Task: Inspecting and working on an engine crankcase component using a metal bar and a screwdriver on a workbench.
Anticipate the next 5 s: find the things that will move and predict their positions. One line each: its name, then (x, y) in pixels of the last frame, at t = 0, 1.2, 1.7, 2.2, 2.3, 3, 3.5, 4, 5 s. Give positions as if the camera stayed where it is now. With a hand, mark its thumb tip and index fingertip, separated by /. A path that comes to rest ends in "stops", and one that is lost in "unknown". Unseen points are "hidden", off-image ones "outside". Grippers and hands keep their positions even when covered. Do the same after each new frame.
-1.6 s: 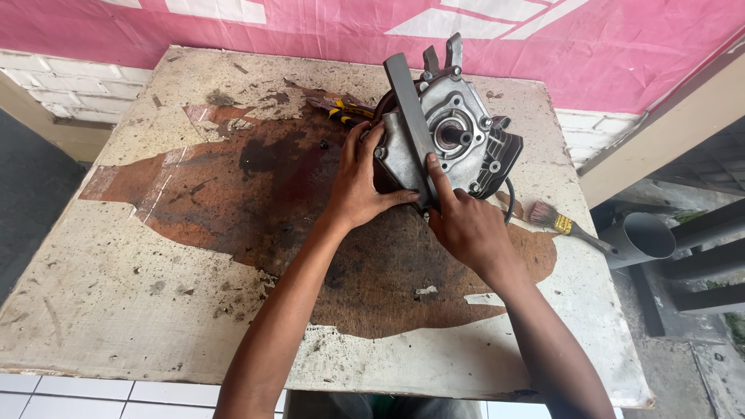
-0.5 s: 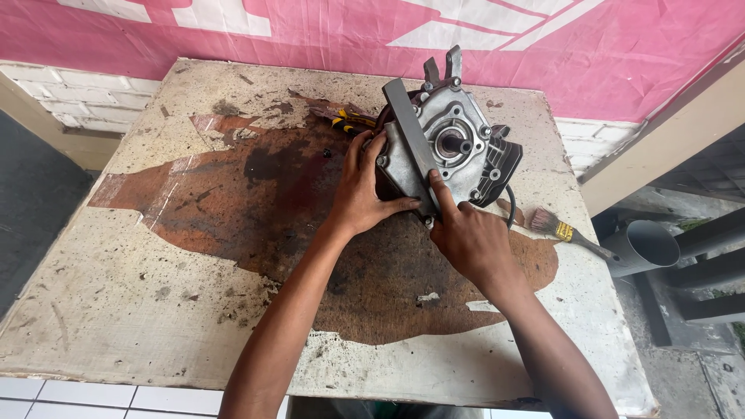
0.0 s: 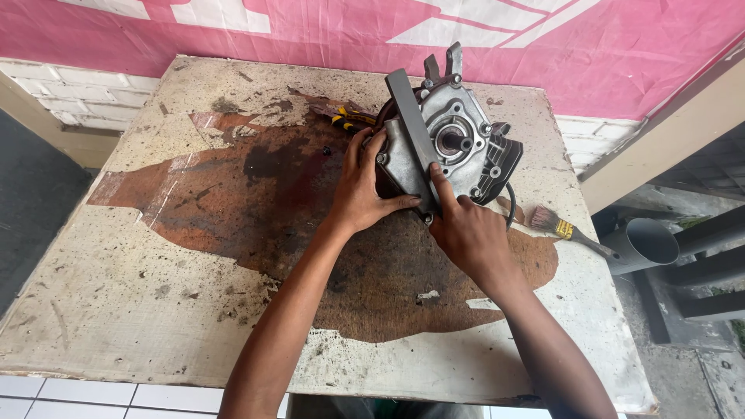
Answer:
right hand: (442, 219)/(435, 167) (431, 215)/(426, 164) (440, 224)/(431, 174) (435, 221)/(433, 169) (437, 220)/(433, 169) (439, 224)/(432, 174) (445, 229)/(435, 184) (440, 224)/(433, 173) (441, 224)/(437, 171)

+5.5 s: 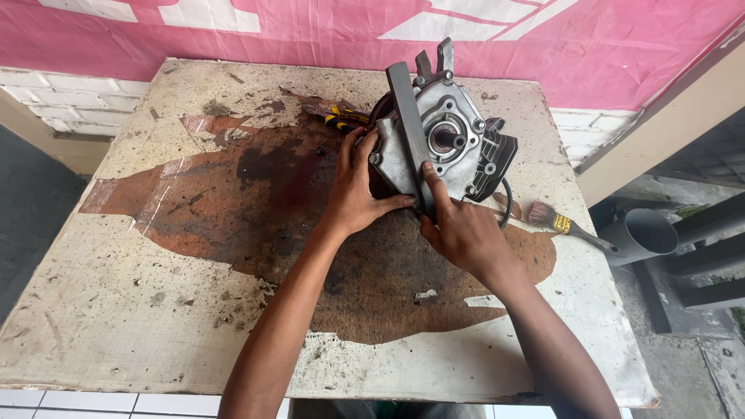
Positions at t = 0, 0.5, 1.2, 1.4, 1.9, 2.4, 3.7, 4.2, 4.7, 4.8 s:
gray metal bar: (414, 140) (412, 146) (413, 146) (413, 142) (415, 147) (419, 150) (416, 150) (422, 149) stops

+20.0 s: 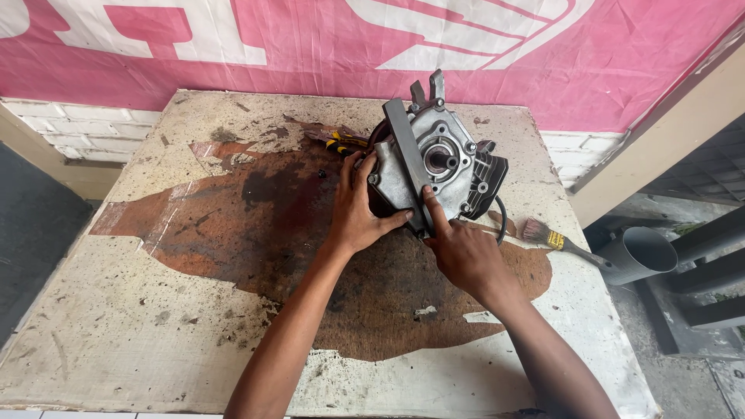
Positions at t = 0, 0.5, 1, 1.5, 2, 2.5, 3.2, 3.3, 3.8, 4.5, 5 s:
right hand: (432, 241)/(427, 191) (436, 246)/(429, 197) (435, 245)/(429, 197) (432, 248)/(427, 198) (434, 249)/(425, 198) (432, 243)/(426, 196) (428, 245)/(424, 197) (430, 251)/(424, 203) (429, 249)/(426, 200) (428, 251)/(423, 204) (429, 251)/(424, 206)

